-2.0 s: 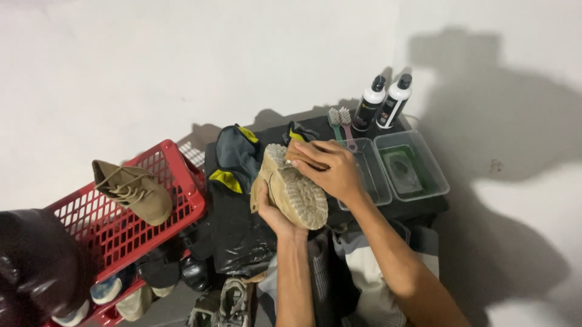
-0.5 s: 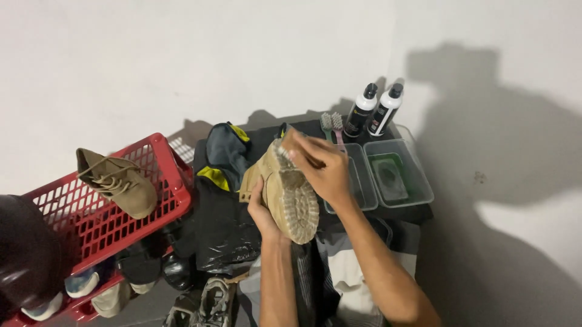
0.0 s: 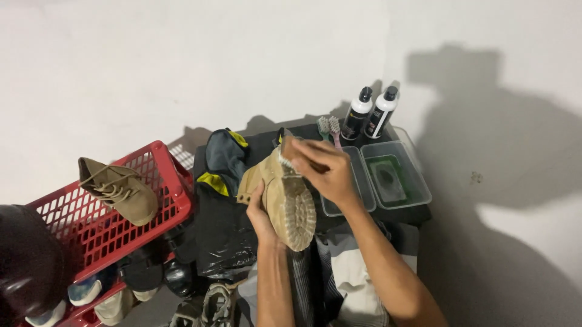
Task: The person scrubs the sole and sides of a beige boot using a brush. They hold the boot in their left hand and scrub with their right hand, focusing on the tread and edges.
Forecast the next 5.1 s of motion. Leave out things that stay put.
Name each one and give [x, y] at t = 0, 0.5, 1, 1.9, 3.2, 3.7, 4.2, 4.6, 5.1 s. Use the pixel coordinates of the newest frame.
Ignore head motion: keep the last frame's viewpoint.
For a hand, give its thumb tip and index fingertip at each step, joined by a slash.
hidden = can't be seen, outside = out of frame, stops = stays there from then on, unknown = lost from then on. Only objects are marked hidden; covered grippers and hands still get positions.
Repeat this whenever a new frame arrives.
beige suede boot: [282, 195] [291, 191] [283, 188] [284, 190] [282, 172] [271, 159] [277, 162] stops
wooden scrub brush: [299, 156] [318, 148] [304, 159] [311, 175] [312, 167] [298, 155] [304, 148] [303, 159] [310, 178]
left hand: [268, 175]/[277, 171] [279, 170]/[287, 170] [267, 170]/[277, 175] [292, 160]/[275, 179] [278, 151]/[271, 167] [269, 144]/[256, 159] [275, 144]/[264, 162] [270, 149]/[272, 168] [270, 148]/[263, 164]
right hand: [292, 158]/[293, 140] [305, 152]/[315, 130] [294, 167]/[300, 142] [305, 180]/[303, 166] [302, 174]/[300, 153] [291, 166]/[288, 142] [295, 158]/[295, 137] [297, 168]/[294, 148] [302, 190]/[298, 170]

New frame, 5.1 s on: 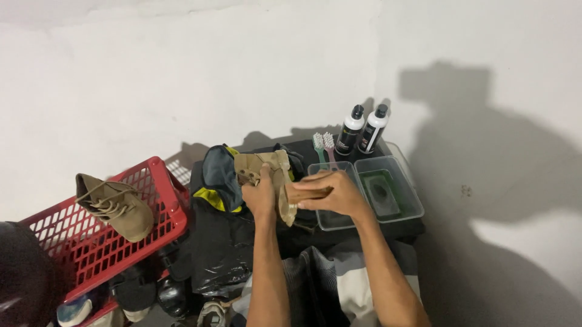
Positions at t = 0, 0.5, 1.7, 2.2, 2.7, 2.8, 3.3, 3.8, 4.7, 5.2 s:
beige suede boot: [271, 178] [279, 178] [274, 173] [278, 178] [270, 178] [270, 178] [270, 178] [273, 181] [252, 176] [259, 177]
wooden scrub brush: [306, 193] [312, 158] [304, 151] [309, 155] [309, 157] [310, 156] [304, 159] [307, 158] [270, 192] [292, 171]
left hand: [266, 164]/[259, 179] [277, 160]/[261, 178] [274, 161]/[277, 193] [266, 159]/[273, 164] [259, 173]/[263, 172] [259, 173]/[263, 173] [257, 174]/[264, 172] [253, 182]/[262, 178] [240, 187]/[254, 179] [251, 188]/[263, 177]
right hand: [298, 205]/[294, 185] [301, 163]/[306, 145] [290, 155]/[302, 136] [301, 146]/[300, 134] [323, 147]/[314, 144] [325, 148]/[328, 150] [299, 164]/[301, 146] [304, 158]/[305, 142] [262, 201]/[267, 179] [281, 177]/[294, 158]

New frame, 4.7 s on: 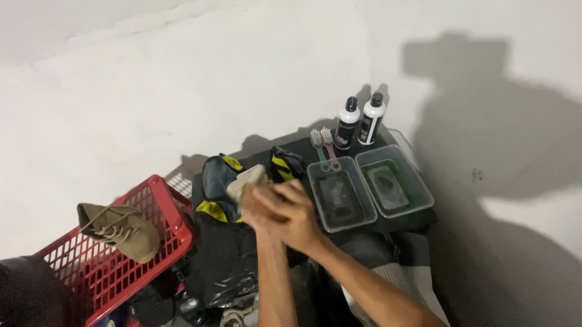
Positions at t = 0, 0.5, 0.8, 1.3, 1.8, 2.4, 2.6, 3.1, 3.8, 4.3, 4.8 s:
beige suede boot: [249, 184] [255, 185] [252, 184] [239, 181] [239, 177] [281, 178] [279, 175] [281, 178] [266, 183] [271, 190] [278, 192]
wooden scrub brush: [261, 204] [282, 180] [279, 184] [289, 171] [291, 166] [305, 150] [309, 151] [313, 161] [307, 173] [299, 174] [299, 167]
left hand: [238, 198]/[252, 187] [248, 198]/[260, 185] [253, 195]/[261, 184] [238, 176]/[252, 187] [247, 180]/[269, 188] [283, 177]/[285, 203] [281, 177]/[286, 199] [283, 180]/[286, 198] [250, 175]/[257, 175] [265, 172]/[267, 176] [263, 179]/[262, 192]
right hand: [255, 215]/[256, 192] [273, 187]/[283, 166] [270, 189]/[280, 166] [278, 172]/[290, 152] [278, 169]/[289, 149] [293, 152]/[302, 137] [296, 154]/[306, 139] [306, 162]/[310, 143] [301, 169]/[300, 155] [289, 182]/[291, 162] [292, 171]/[296, 153]

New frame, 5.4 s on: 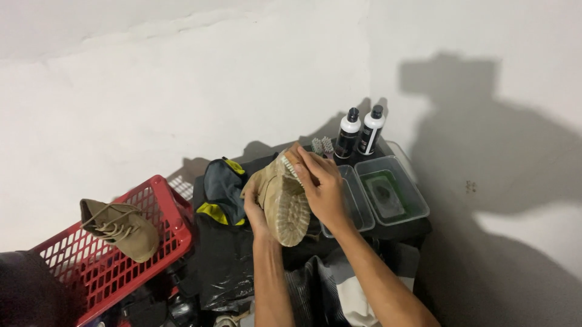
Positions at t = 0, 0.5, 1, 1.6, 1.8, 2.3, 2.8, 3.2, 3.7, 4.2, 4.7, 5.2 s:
beige suede boot: [280, 197] [275, 199] [278, 200] [280, 198] [278, 199] [277, 198] [283, 199] [281, 198] [285, 196] [279, 197] [267, 192] [268, 191]
wooden scrub brush: [298, 164] [295, 166] [298, 171] [305, 166] [299, 174] [295, 177] [307, 161] [304, 170] [313, 156] [306, 179] [298, 184] [307, 177]
left hand: [261, 173]/[268, 179] [237, 160]/[257, 172] [262, 182]/[264, 185] [262, 184]/[265, 187] [261, 185]/[263, 190] [260, 181]/[260, 187] [266, 186]/[270, 182] [263, 187]/[268, 183] [267, 182]/[275, 178] [256, 189]/[261, 183] [245, 183]/[250, 179] [242, 187]/[248, 179]
right hand: [296, 164]/[299, 145] [291, 167]/[297, 145] [289, 177]/[295, 156] [297, 169]/[305, 149] [291, 179]/[297, 159] [287, 184]/[290, 164] [298, 165]/[304, 146] [296, 172]/[303, 155] [311, 154]/[317, 138] [302, 182]/[307, 162] [291, 179]/[292, 162] [305, 174]/[306, 162]

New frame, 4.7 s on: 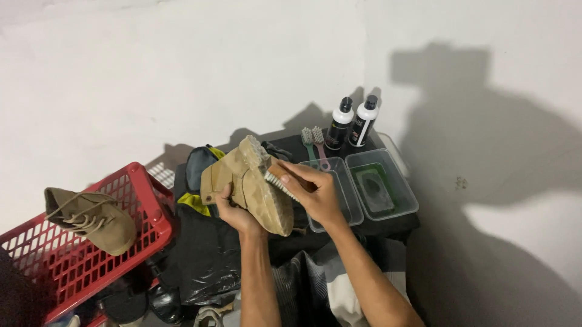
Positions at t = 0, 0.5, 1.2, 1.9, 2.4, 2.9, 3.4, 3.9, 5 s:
beige suede boot: [252, 185] [253, 184] [249, 179] [253, 181] [251, 181] [252, 180] [254, 176] [261, 185] [237, 193]
wooden scrub brush: [286, 179] [296, 171] [275, 194] [277, 193] [275, 198] [284, 172] [291, 167] [298, 158] [284, 217]
left hand: [229, 176]/[235, 171] [225, 179]/[232, 171] [232, 170]/[249, 164] [237, 178]/[246, 174] [234, 181]/[238, 186] [240, 168]/[248, 162] [260, 166]/[246, 174] [271, 178]/[267, 202] [237, 182]/[238, 201]
right hand: [279, 173]/[280, 155] [294, 167]/[295, 155] [267, 204]/[265, 183] [268, 203]/[265, 187] [269, 209]/[266, 190] [276, 174]/[277, 157] [284, 167]/[285, 152] [294, 162]/[296, 143] [276, 229]/[270, 215]

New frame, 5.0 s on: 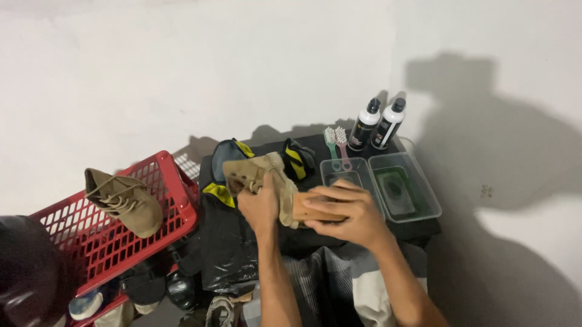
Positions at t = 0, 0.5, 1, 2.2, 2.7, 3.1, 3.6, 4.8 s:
beige suede boot: [266, 183] [261, 183] [258, 180] [257, 187] [260, 183] [261, 183] [268, 181] [292, 201]
wooden scrub brush: [315, 208] [303, 222] [333, 166] [286, 186] [298, 174] [304, 165] [315, 162] [339, 159]
left hand: [267, 173]/[266, 192] [261, 176]/[259, 199] [259, 176]/[263, 167] [269, 183]/[277, 176] [270, 182]/[278, 180] [272, 184]/[278, 187] [281, 182]/[284, 188] [272, 191]/[282, 175]
right hand: [306, 219]/[301, 205] [293, 233]/[297, 226] [332, 163]/[338, 147] [280, 193]/[287, 173] [294, 176]/[300, 158] [298, 165]/[306, 148] [305, 165]/[316, 143] [342, 166]/[347, 146]

